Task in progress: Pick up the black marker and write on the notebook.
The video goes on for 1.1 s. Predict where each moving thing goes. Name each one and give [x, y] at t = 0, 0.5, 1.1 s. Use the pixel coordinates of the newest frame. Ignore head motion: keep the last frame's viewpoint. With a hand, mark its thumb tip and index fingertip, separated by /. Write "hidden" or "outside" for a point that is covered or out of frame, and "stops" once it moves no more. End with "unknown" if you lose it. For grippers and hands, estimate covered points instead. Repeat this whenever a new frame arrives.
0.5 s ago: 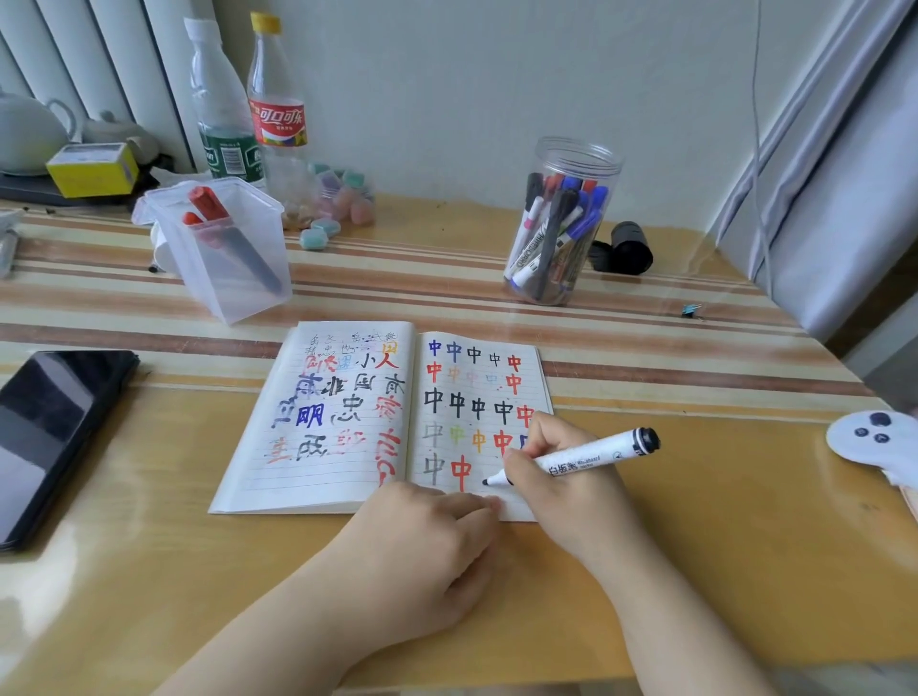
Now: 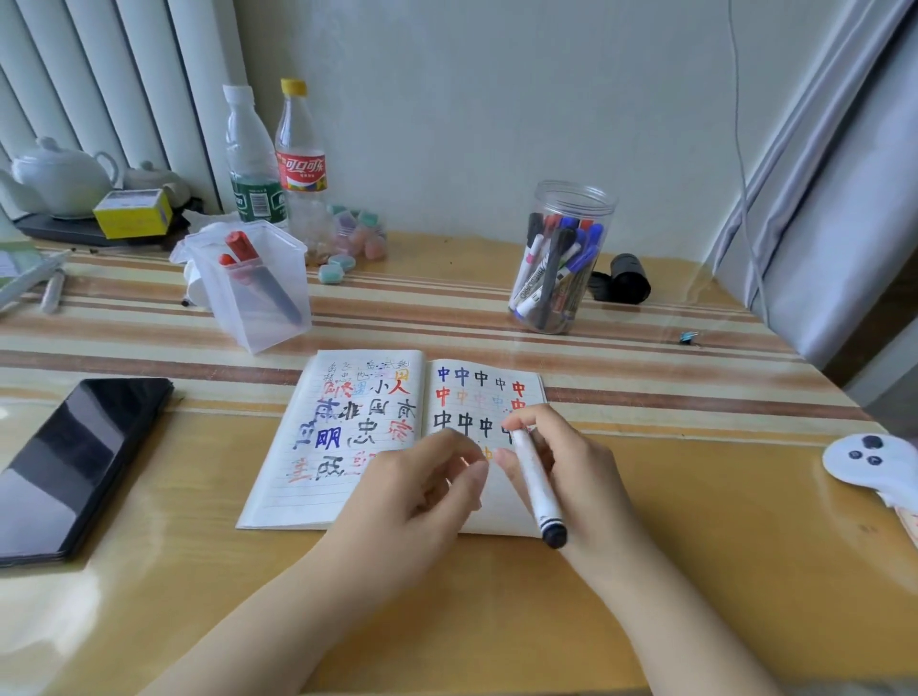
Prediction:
white marker with black tip: [535, 482] [343, 385] [65, 349]
left hand: [488, 461]/[489, 476] [332, 414]/[334, 422] [41, 369]/[43, 372]
right hand: [495, 454]/[501, 438] [369, 410]/[347, 349] [361, 407]/[341, 386]

